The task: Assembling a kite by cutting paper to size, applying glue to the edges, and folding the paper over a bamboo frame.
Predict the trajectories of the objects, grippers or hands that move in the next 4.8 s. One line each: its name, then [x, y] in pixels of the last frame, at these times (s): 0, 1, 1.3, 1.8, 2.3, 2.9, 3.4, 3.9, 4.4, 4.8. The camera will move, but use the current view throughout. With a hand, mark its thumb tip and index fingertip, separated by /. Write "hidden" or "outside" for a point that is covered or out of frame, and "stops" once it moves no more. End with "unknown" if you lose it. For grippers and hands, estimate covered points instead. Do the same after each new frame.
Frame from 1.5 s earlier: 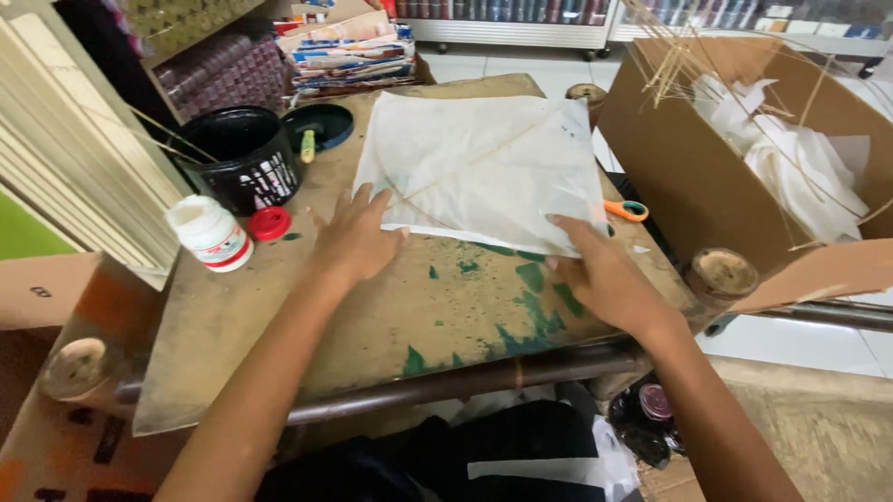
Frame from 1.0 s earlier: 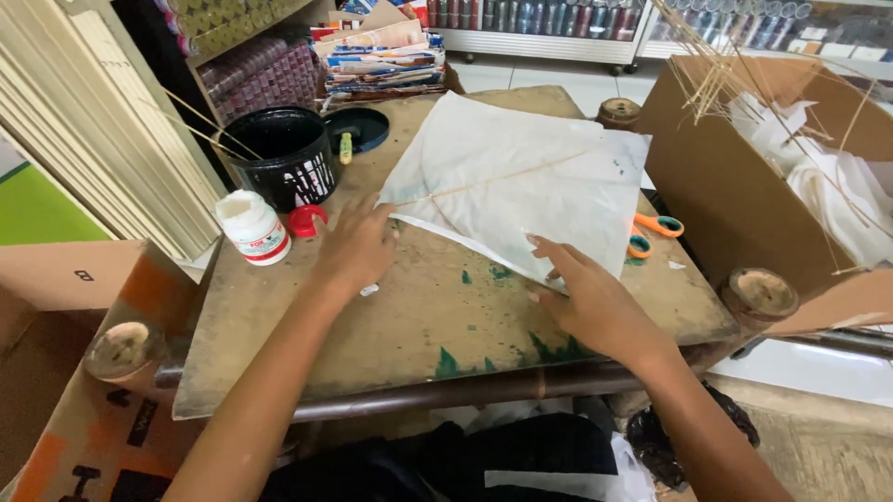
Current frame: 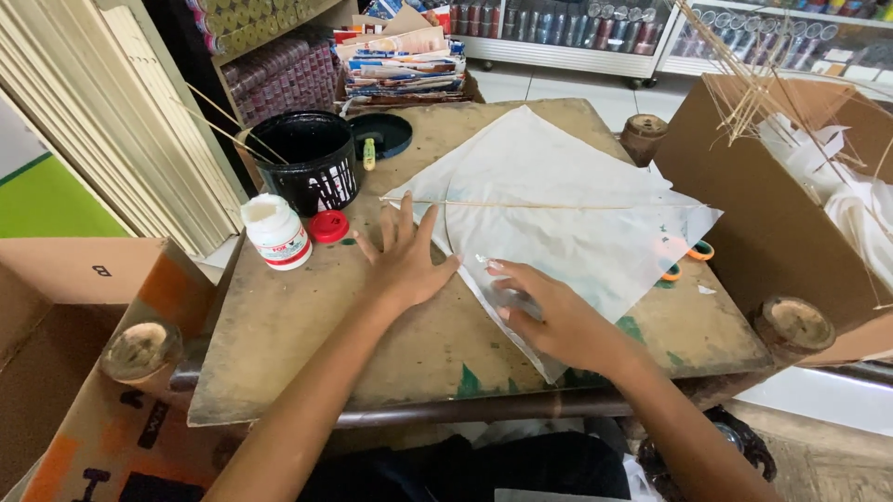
white paper kite with bamboo frame: [539, 223] [538, 223] [540, 228] [542, 233] [545, 234] [525, 251] [530, 261] [530, 259] [521, 265] [519, 266]
left hand: [459, 256]/[434, 211] [444, 239]/[428, 184] [456, 256]/[430, 199] [465, 261]/[443, 211] [455, 281]/[455, 218] [457, 289]/[442, 247] [468, 246]/[456, 210] [482, 265]/[472, 230] [460, 278]/[446, 228] [457, 308]/[440, 254]
right hand: [506, 316]/[491, 273] [472, 294]/[472, 243] [484, 295]/[480, 240] [490, 289]/[493, 224] [536, 274]/[548, 208] [577, 289]/[580, 227] [564, 292]/[560, 242] [527, 301]/[515, 247] [518, 308]/[508, 259] [521, 304]/[520, 248]

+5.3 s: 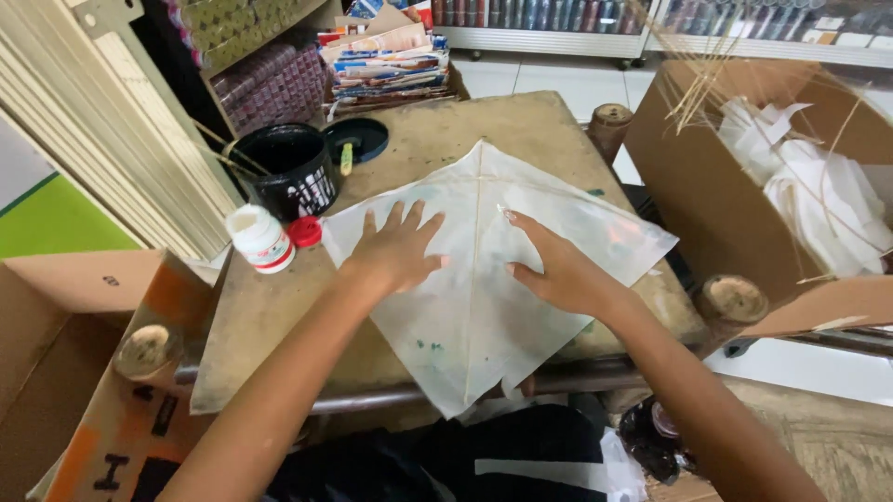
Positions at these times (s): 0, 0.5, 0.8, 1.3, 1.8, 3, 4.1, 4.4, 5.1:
white glue jar with red label: [261, 240] [261, 240] [261, 240] [264, 239] [282, 235] [419, 182] stops
left hand: [442, 255]/[439, 215] [467, 177]/[460, 150] [383, 176]/[378, 151] [224, 239]/[207, 207] [276, 250]/[258, 211] [409, 191]/[412, 156] [409, 205]/[416, 169] stops
right hand: [511, 267]/[508, 213] [536, 190]/[535, 143] [448, 173]/[443, 124] [265, 235]/[245, 198] [301, 253]/[284, 224] [434, 219]/[421, 197] [439, 232]/[423, 207] [439, 218]/[426, 194] [445, 221]/[424, 201]

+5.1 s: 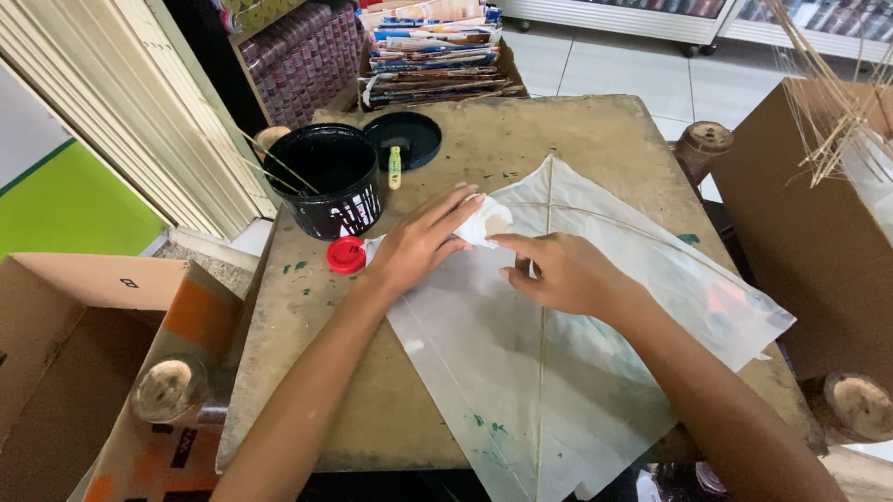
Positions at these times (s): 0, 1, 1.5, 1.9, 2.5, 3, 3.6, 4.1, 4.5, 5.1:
white glue jar with red label: [480, 220] [457, 233] [382, 256] [322, 293] stops
left hand: [471, 243]/[486, 197] [455, 263]/[453, 209] [389, 284]/[366, 233] [319, 316]/[276, 251] [297, 273]/[293, 258] [312, 272]/[305, 265] [304, 281]/[297, 255] [298, 272]/[309, 255] [285, 294]/[310, 278] [292, 310]/[307, 294]
right hand: [514, 268]/[491, 240] [491, 270]/[477, 231] [412, 286]/[391, 252] [336, 276]/[323, 271] [350, 241]/[321, 255] [351, 253]/[324, 259] [359, 243]/[330, 247] [358, 249]/[333, 249] [361, 252]/[338, 231] [309, 323]/[350, 211]

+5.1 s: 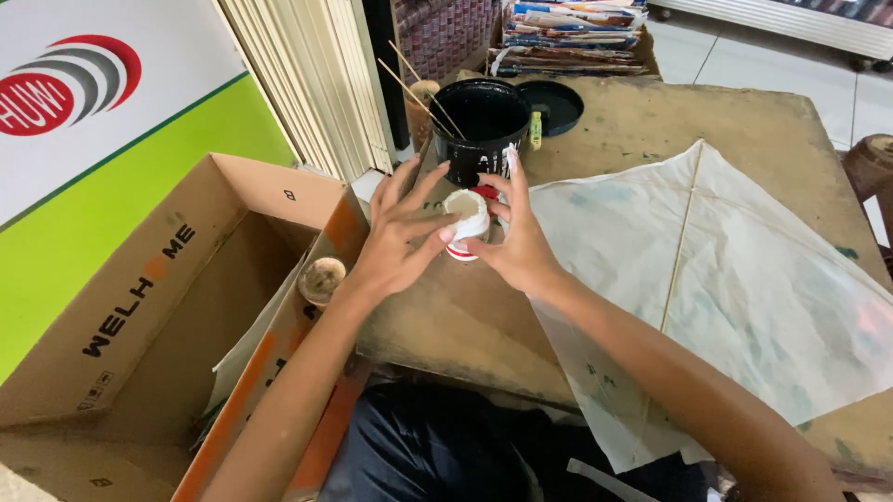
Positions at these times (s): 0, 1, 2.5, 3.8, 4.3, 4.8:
white paper kite with bamboo frame: [679, 297] [679, 297] [694, 293] [657, 284] stops
left hand: [455, 230]/[462, 222] [702, 175]/[700, 144] [712, 237]/[723, 205] [755, 187]/[759, 167] [762, 193]/[761, 175] [764, 196]/[785, 186]
right hand: [460, 246]/[516, 154] [778, 211]/[844, 143] [879, 338]/[860, 276] [815, 209]/[792, 182] [812, 216]/[788, 193] [808, 220]/[787, 200]

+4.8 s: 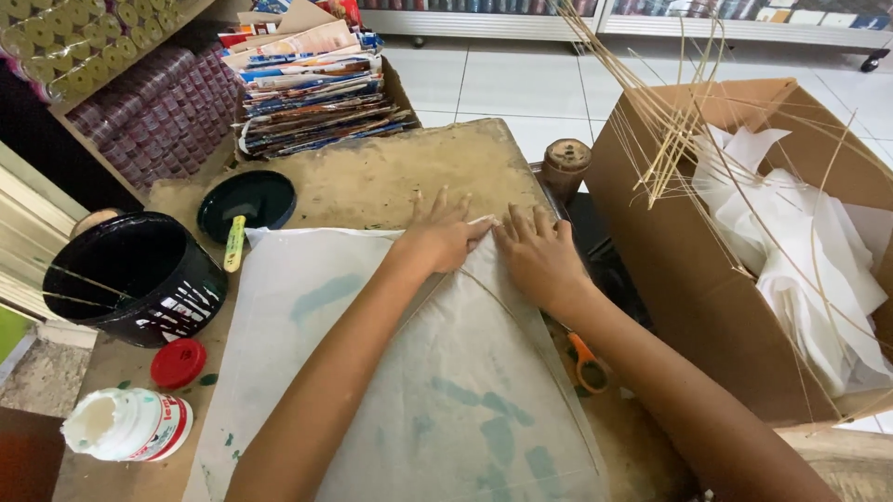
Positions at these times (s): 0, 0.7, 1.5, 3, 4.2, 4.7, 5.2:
left hand: [476, 240]/[494, 221] [473, 242]/[489, 226] [474, 242]/[490, 222] [494, 270]/[499, 250] [505, 275]/[507, 243] [402, 256]/[410, 225] [100, 358]/[96, 314]
right hand: [514, 254]/[498, 235] [526, 255]/[508, 235] [549, 281]/[515, 262] [518, 295]/[516, 270] [535, 328]/[542, 274] [494, 296]/[498, 247] [186, 352]/[163, 311]

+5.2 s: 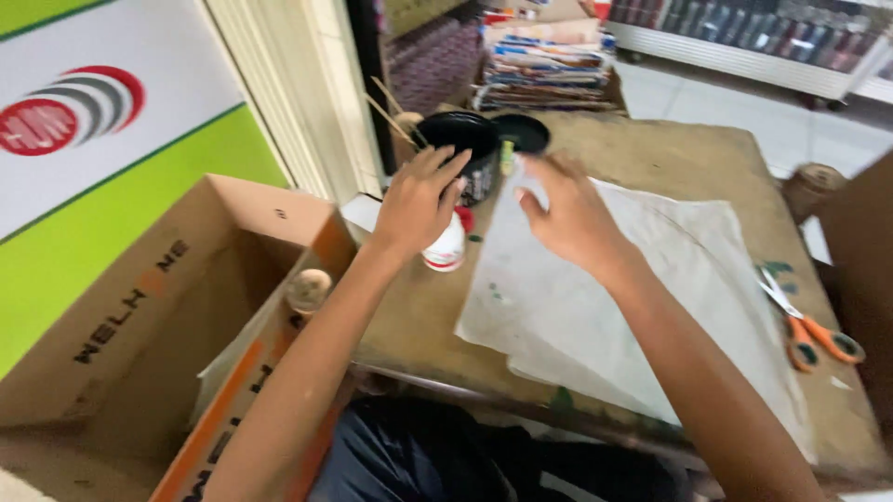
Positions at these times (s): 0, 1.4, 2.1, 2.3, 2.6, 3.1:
white glue jar with red label: [445, 244] [458, 238] [456, 232] stops
left hand: [461, 182]/[471, 154] [456, 261]/[474, 216] [452, 261]/[462, 210] [455, 261]/[463, 207] stops
right hand: [522, 194]/[520, 162] [484, 283]/[483, 243] [489, 276]/[468, 236] [501, 279]/[482, 236] [512, 274]/[483, 235] [521, 260]/[495, 232]

